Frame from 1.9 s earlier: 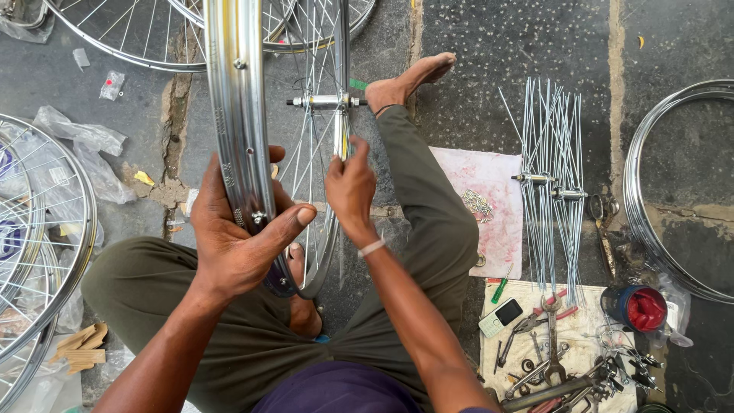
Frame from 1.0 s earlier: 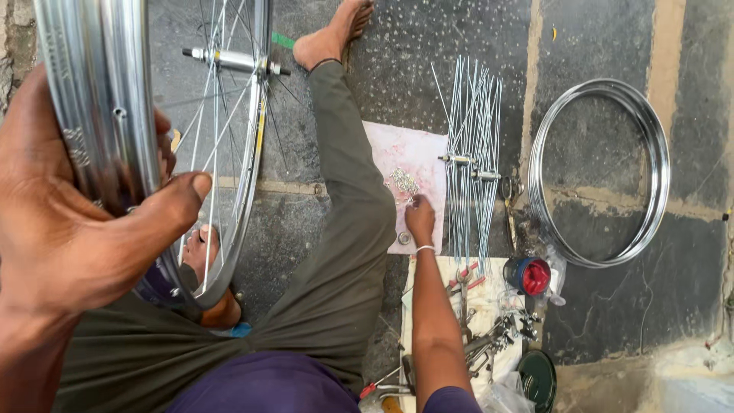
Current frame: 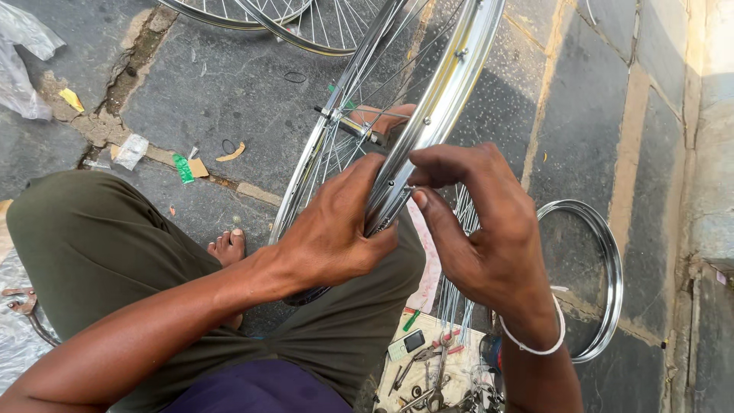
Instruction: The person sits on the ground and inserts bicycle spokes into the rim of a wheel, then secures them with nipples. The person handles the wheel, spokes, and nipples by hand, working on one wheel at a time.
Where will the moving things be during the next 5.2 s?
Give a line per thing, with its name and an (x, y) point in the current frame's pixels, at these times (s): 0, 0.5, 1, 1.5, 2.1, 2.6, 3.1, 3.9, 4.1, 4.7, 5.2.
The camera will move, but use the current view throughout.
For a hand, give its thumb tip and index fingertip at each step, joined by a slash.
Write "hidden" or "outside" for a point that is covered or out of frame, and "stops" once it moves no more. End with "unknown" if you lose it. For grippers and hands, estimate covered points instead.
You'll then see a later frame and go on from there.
partly laced chrome bicycle wheel: (378, 132) (336, 126) (391, 139) (396, 157) (398, 156) (397, 154) (394, 145) (389, 157) (383, 154) (412, 137) (382, 142)
small silver spoke nipple: (408, 189) hidden hidden hidden (336, 165) (332, 166) (319, 164) hidden hidden hidden hidden
left hand: (391, 228)/(389, 167) (384, 226)/(386, 168) (372, 179)/(375, 144) (346, 164)/(348, 138) (342, 155)/(338, 125) (340, 155)/(335, 128) (311, 204)/(302, 203) (372, 216)/(361, 161) (363, 224)/(347, 161) (405, 236)/(399, 182) (404, 233)/(401, 177)
right hand: (421, 197)/(424, 163) (379, 186)/(373, 154) (373, 191)/(361, 160) (345, 164)/(317, 146) (349, 157)/(317, 144) (342, 175)/(319, 148) (362, 184)/(368, 165) (439, 248)/(442, 248) (404, 270)/(409, 271) (418, 245)/(417, 245) (431, 206)/(441, 177)

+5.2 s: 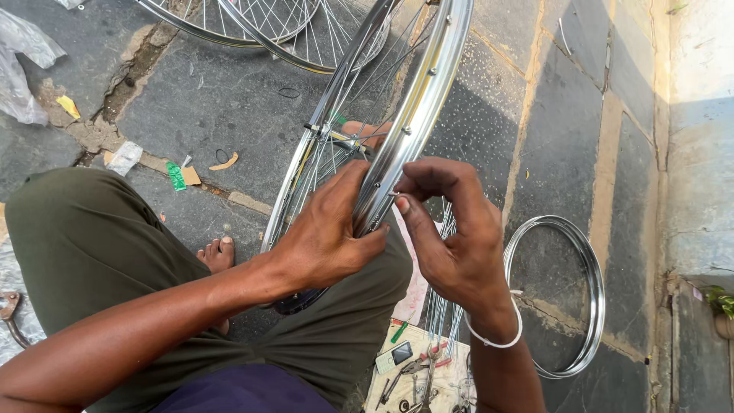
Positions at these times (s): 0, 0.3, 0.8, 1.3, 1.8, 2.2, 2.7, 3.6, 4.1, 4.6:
partly laced chrome bicycle wheel: (361, 140) (346, 142) (347, 143) (361, 140) (359, 145) (369, 153) (373, 155) (368, 147) (368, 141) (374, 141)
small silver spoke nipple: (393, 195) (371, 186) (353, 181) (335, 177) (318, 172) (316, 162) (305, 148) (313, 146) hidden hidden
left hand: (381, 230)/(379, 176) (383, 230)/(380, 165) (389, 229)/(381, 172) (380, 217)/(377, 146) (313, 163)/(311, 133) (307, 156)/(302, 127) (291, 156)/(305, 137) (293, 157)/(311, 138) (312, 139)/(306, 150) (310, 140)/(307, 115)
right hand: (407, 201)/(416, 172) (379, 190)/(377, 162) (372, 196)/(367, 168) (384, 189)/(399, 164) (324, 188)/(323, 146) (315, 167)/(309, 133) (325, 156)/(305, 158) (328, 152)/(308, 153) (323, 153)/(308, 148) (322, 161)/(312, 126)

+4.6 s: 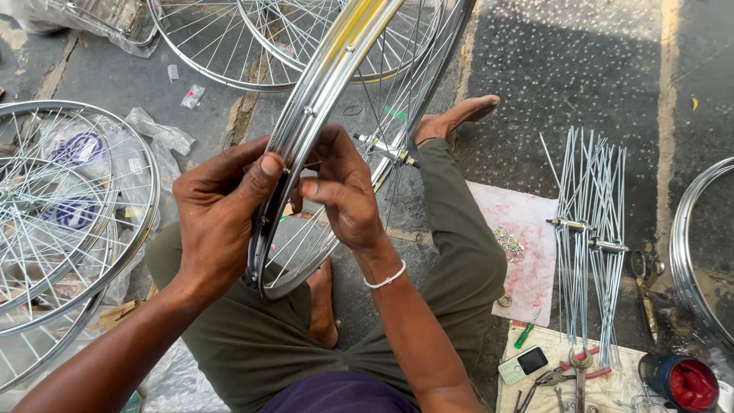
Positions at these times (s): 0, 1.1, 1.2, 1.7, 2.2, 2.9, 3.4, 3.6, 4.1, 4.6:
partly laced chrome bicycle wheel: (356, 138) (361, 147) (365, 154) (343, 138) (355, 144) (377, 148) (379, 155) (372, 151) (366, 146) (366, 152)
round metal spoke key: (503, 301) (503, 301) (503, 301) (503, 301) (509, 267) (318, 167) (298, 179) (297, 168) (299, 171) (310, 179)
left hand: (272, 164)/(278, 139) (266, 189)/(265, 160) (259, 189)/(258, 161) (246, 177)/(251, 180) (262, 166)/(276, 155) (274, 175)/(278, 141) (270, 171)/(271, 140) (268, 162)/(261, 156) (259, 163)/(258, 162) (254, 165)/(253, 163)
right hand: (302, 179)/(291, 147) (305, 159)/(291, 168) (303, 164)/(291, 154) (518, 282)/(524, 277) (518, 262)/(520, 263) (307, 192)/(334, 158) (288, 199)/(302, 165) (286, 200)/(290, 154) (277, 186)/(288, 138) (275, 200)/(280, 142)

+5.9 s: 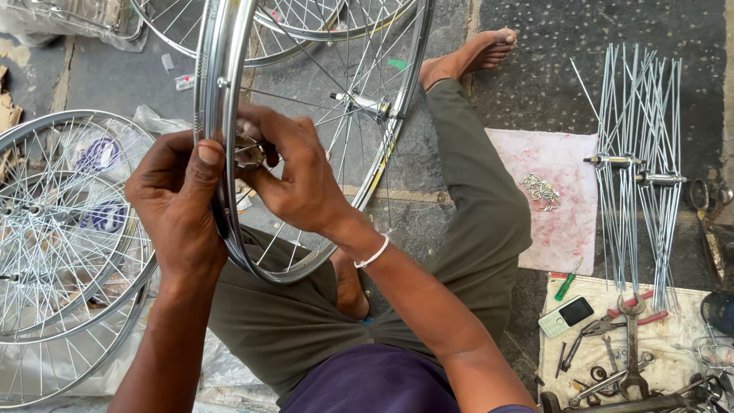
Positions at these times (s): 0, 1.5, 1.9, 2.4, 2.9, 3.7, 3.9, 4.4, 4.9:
partly laced chrome bicycle wheel: (323, 103) (303, 88) (305, 83) (306, 84) (303, 94) (291, 76) (281, 68) (283, 90) (266, 97)
round metal spoke key: (248, 151) (519, 271) stops
left hand: (209, 149)/(215, 145) (316, 167)/(269, 103) (329, 190)/(283, 116) (334, 194)/(291, 142) (332, 181)/(289, 116) (331, 177)/(292, 116) (337, 168)/(299, 99) (352, 163)/(328, 97) (343, 162)/(322, 106)
right hand: (239, 172)/(240, 117) (360, 130)/(360, 134) (361, 132)/(359, 117) (374, 114)/(377, 126) (362, 140)/(368, 101) (508, 206)/(513, 205) (512, 170)/(516, 175) (300, 130)/(265, 96) (292, 127)/(254, 107)

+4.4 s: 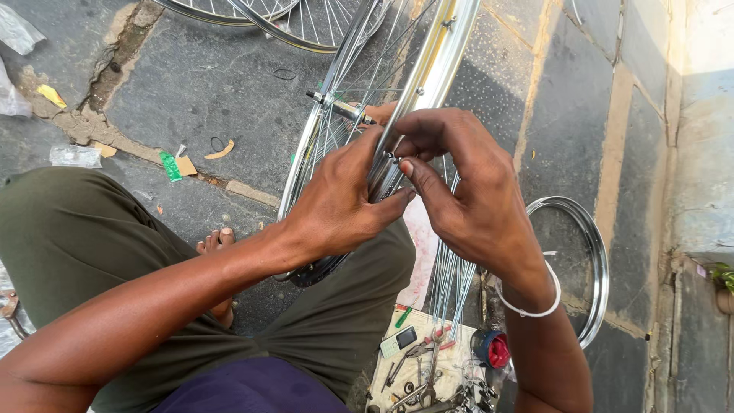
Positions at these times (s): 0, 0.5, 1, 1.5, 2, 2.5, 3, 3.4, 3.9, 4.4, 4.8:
partly laced chrome bicycle wheel: (373, 117) (348, 111) (371, 106) (390, 128) (393, 124) (397, 127) (390, 116) (398, 128) (396, 126) (382, 128) (396, 130)
small silver spoke nipple: (392, 158) (373, 153) (355, 149) (338, 145) (328, 137) (335, 143) (319, 129) hidden hidden hidden hidden
left hand: (407, 194)/(403, 139) (403, 191)/(395, 143) (359, 139)/(365, 103) (340, 132)/(340, 107) (330, 130)/(328, 105) (337, 136)/(336, 114) (309, 173)/(297, 172) (382, 196)/(362, 144) (402, 175)/(376, 138) (380, 209)/(364, 149) (403, 207)/(393, 128)
right hand: (408, 161)/(408, 129) (390, 152)/(382, 128) (368, 164)/(359, 124) (346, 161)/(329, 122) (337, 133)/(307, 123) (339, 137)/(311, 122) (359, 159)/(362, 144) (352, 154)/(365, 126) (420, 253)/(429, 248) (402, 252)/(408, 252) (410, 257)/(415, 262)

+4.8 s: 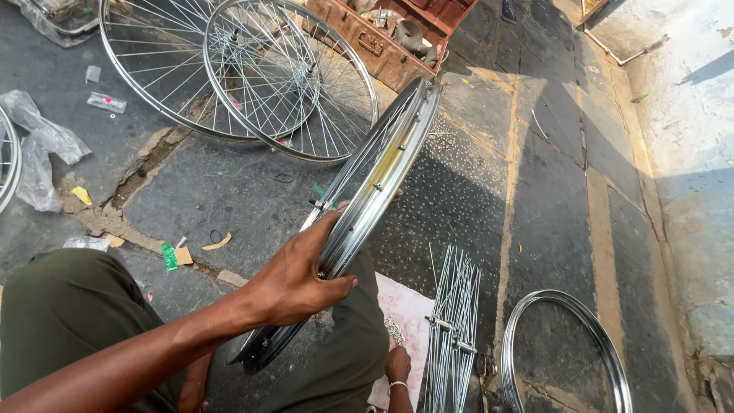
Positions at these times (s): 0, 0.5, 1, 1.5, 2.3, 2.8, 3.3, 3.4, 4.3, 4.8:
partly laced chrome bicycle wheel: (344, 212) (329, 213) (311, 212) (309, 215) (365, 229) (372, 229) (375, 231) (373, 229) (378, 233) (378, 235)
small silver spoke nipple: hidden (408, 252) (345, 250) (338, 246) (327, 240) (311, 232) (292, 231) (299, 231) (313, 237) (313, 241)
left hand: (348, 284)/(344, 211) (347, 303)/(353, 238) (346, 303)/(353, 241) (335, 304)/(342, 237) (321, 238)/(324, 209) (302, 234)/(316, 217) (276, 239)/(292, 220) (278, 239)/(297, 222) (289, 238)/(330, 221) (289, 242)/(327, 222)
right hand: (383, 339)/(389, 344) (416, 260)/(417, 247) (352, 256)/(350, 230) (327, 253)/(324, 227) (328, 246)/(318, 216) (315, 228)/(293, 210) (305, 242)/(299, 217) (301, 238)/(294, 217) (305, 244)/(301, 216) (306, 247)/(302, 222)

